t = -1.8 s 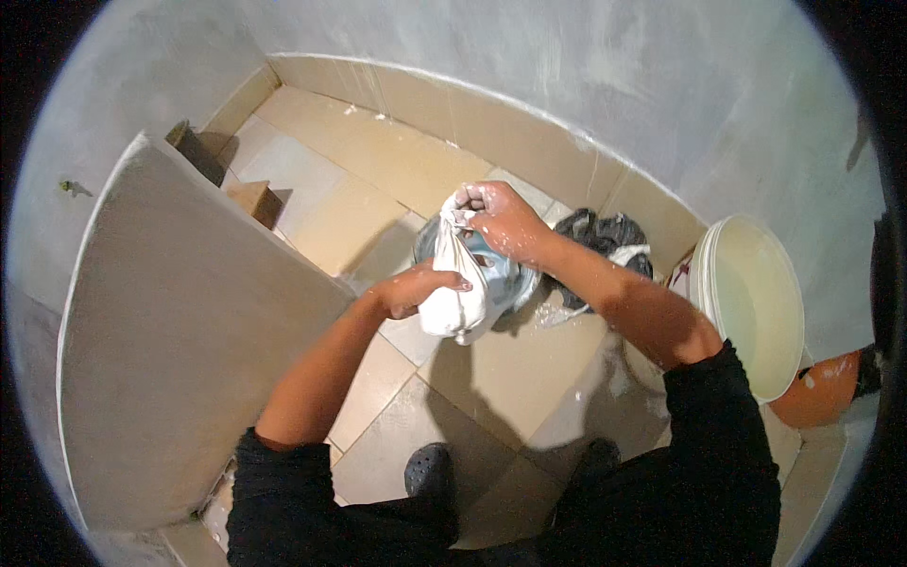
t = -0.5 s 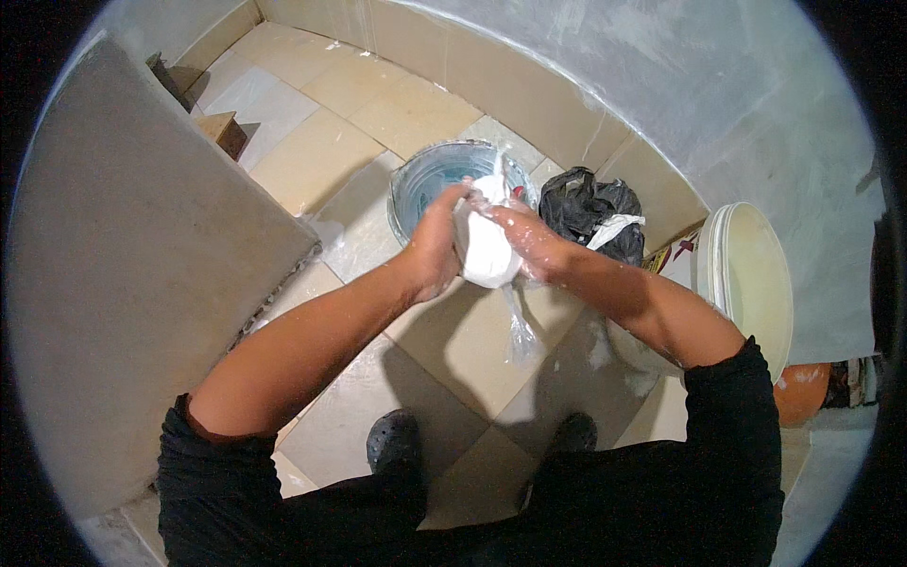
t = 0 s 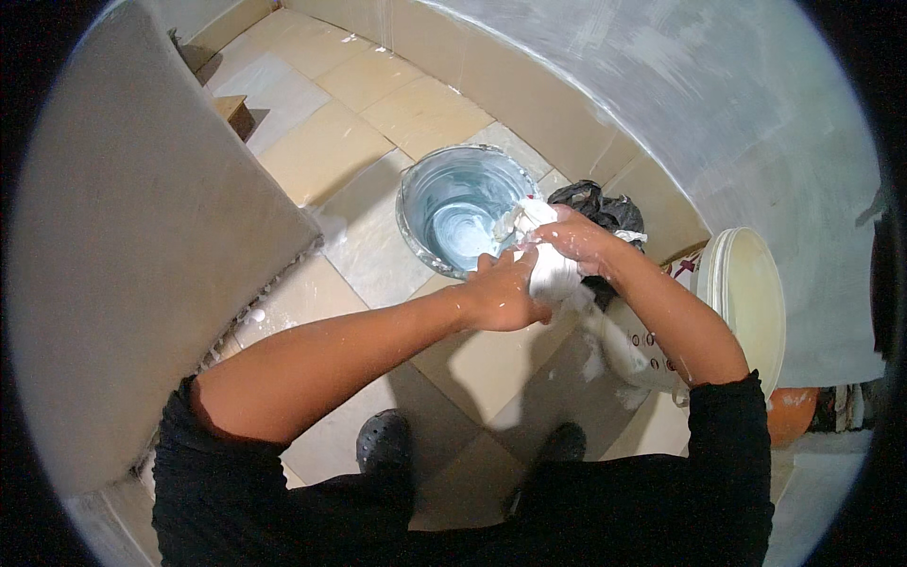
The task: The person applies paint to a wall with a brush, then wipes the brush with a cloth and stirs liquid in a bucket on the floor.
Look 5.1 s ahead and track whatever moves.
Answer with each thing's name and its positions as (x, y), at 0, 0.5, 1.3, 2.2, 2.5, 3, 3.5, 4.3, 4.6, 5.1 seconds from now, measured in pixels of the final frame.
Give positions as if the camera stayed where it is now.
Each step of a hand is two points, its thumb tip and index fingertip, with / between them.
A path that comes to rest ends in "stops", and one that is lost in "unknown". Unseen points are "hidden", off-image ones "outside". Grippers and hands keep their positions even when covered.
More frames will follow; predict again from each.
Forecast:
plastic bag of white paint: (550, 255) (558, 228) (518, 235) (516, 231) (513, 229) (511, 225) (512, 226) (519, 225) (518, 225) (510, 220)
paintbrush with red-tipped wooden handle: (540, 201) (540, 201) (540, 201) (497, 186) (497, 190) (501, 186) (493, 182) (469, 169) stops
left hand: (545, 319)/(528, 246) (454, 247)/(460, 220) (415, 225)/(400, 172) (426, 204)/(432, 183) (426, 205)/(426, 198) (427, 203)/(428, 198) (436, 193)/(438, 181) (434, 187)/(432, 167) stops
right hand: (528, 237)/(517, 226) (546, 213)/(555, 189) (507, 231)/(519, 200) (512, 227)/(520, 205) (507, 228)/(521, 209) (512, 227)/(523, 208) (511, 226)/(522, 205) (513, 222)/(522, 201) (514, 221)/(524, 208) (512, 227)/(521, 212)

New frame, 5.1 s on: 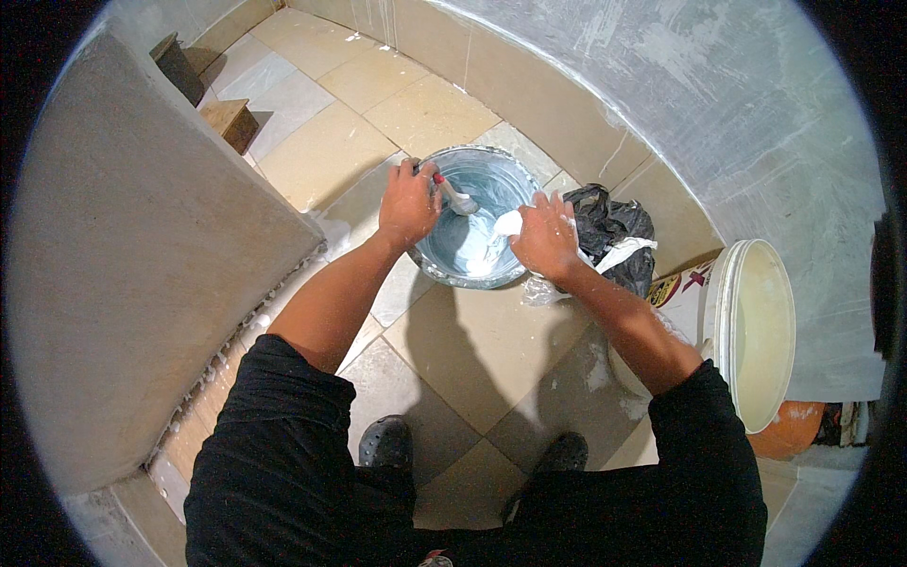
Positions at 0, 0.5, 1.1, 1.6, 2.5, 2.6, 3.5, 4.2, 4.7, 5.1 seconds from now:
right hand: (517, 235)/(527, 219) (510, 238)/(503, 213) (508, 237)/(506, 212) (509, 238)/(509, 219) stops

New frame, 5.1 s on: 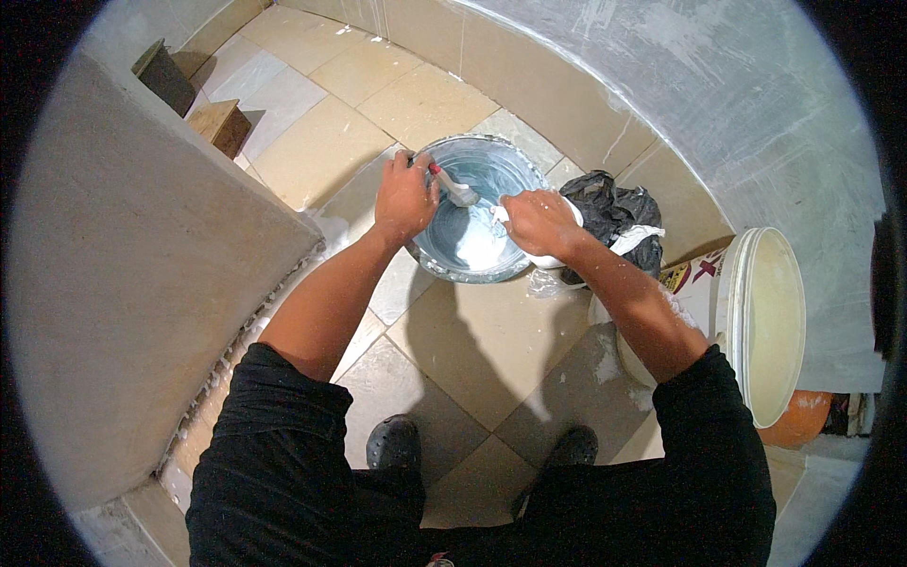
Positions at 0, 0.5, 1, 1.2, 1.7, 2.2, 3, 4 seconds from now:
plastic bag of white paint: (517, 227) (536, 249) (539, 255) (544, 258) (538, 253) (519, 246) (516, 252) (512, 257)
paintbrush with red-tipped wooden handle: (451, 184) (463, 193) (434, 177) (442, 175) hidden hidden hidden hidden
left hand: (434, 183)/(431, 163) (451, 180)/(448, 157) (496, 225)/(492, 207) (502, 230)/(499, 210) (496, 218)/(494, 209) (476, 219)/(472, 205) (469, 227)/(472, 216) (466, 230)/(464, 224)
right hand: (509, 220)/(515, 214) (511, 221)/(520, 221) (514, 225)/(522, 224) (520, 228)/(528, 226) (510, 221)/(519, 219) (503, 226)/(501, 212) (503, 223)/(498, 223) (498, 232)/(497, 229)

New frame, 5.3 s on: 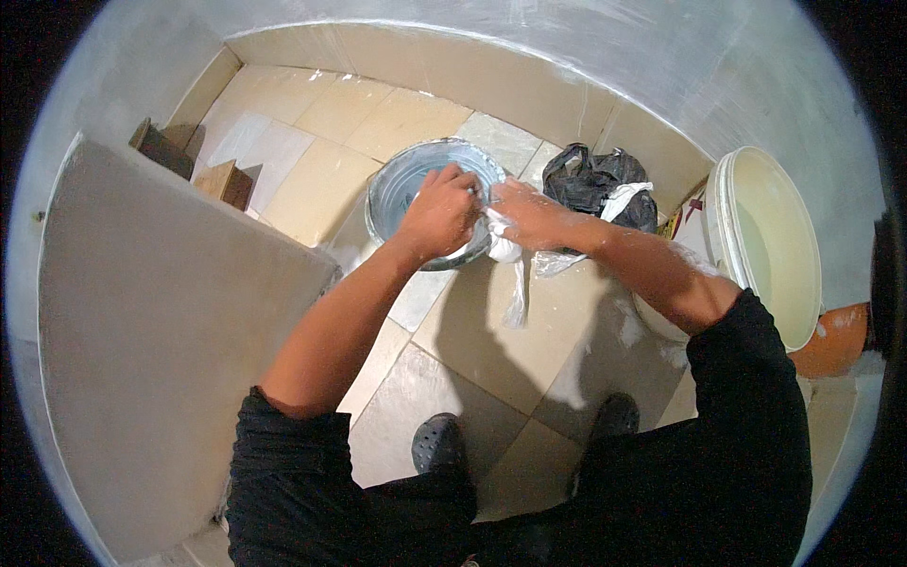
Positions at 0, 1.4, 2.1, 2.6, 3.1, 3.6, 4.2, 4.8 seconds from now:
plastic bag of white paint: (505, 241) (500, 196) (495, 214) (503, 216) (487, 213) (490, 216) (486, 221) (482, 217)
left hand: (475, 214)/(475, 210) (459, 197)/(452, 195) (456, 213)/(449, 209) (480, 213)/(465, 204) (479, 214)/(468, 211) (466, 218)/(460, 215) (464, 218)/(456, 200) (462, 219)/(458, 212)
right hand: (505, 236)/(497, 213) (509, 199)/(488, 176) (490, 210)/(475, 196) (488, 206)/(481, 198) (483, 210)/(483, 203) (499, 221)/(480, 206) (499, 222)/(480, 212) (491, 214)/(475, 210)

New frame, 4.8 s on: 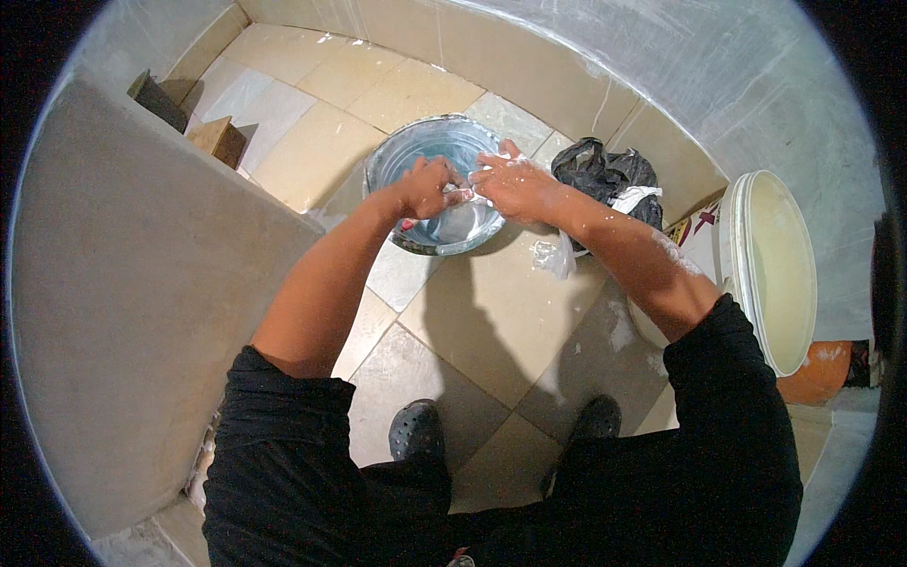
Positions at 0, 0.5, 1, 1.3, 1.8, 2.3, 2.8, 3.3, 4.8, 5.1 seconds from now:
paintbrush with red-tipped wooden handle: (411, 221) hidden hidden hidden hidden (438, 193) (430, 196) (428, 203) hidden hidden
left hand: (464, 199)/(460, 191) (477, 199)/(465, 197) (477, 203)/(460, 203) (470, 202)/(461, 202) (459, 201)/(452, 199) (447, 209)/(441, 208) (440, 206)/(441, 204) (432, 178)/(440, 207) (465, 200)/(464, 213) (464, 206)/(464, 213)

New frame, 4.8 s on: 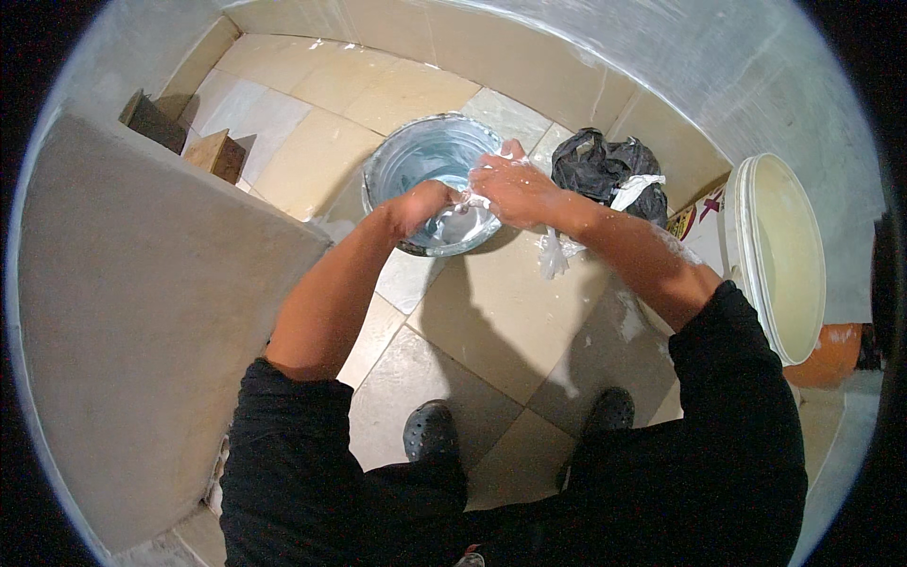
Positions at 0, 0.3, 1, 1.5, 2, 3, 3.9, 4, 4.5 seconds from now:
plastic bag of white paint: (479, 203) (480, 203) (482, 204) (484, 196) (480, 203) (509, 221) (492, 218) stops
left hand: (464, 201)/(464, 214) (463, 206)/(464, 213) (448, 209)/(449, 188) (457, 205)/(462, 192) (454, 213)/(455, 208) (443, 216)/(450, 197) (433, 212)/(438, 211) stops
right hand: (492, 201)/(479, 194) (490, 207)/(480, 195) (491, 202)/(480, 197) (490, 198)/(479, 192) (494, 202)/(477, 197) (481, 201)/(473, 194) (474, 195)/(454, 193) stops

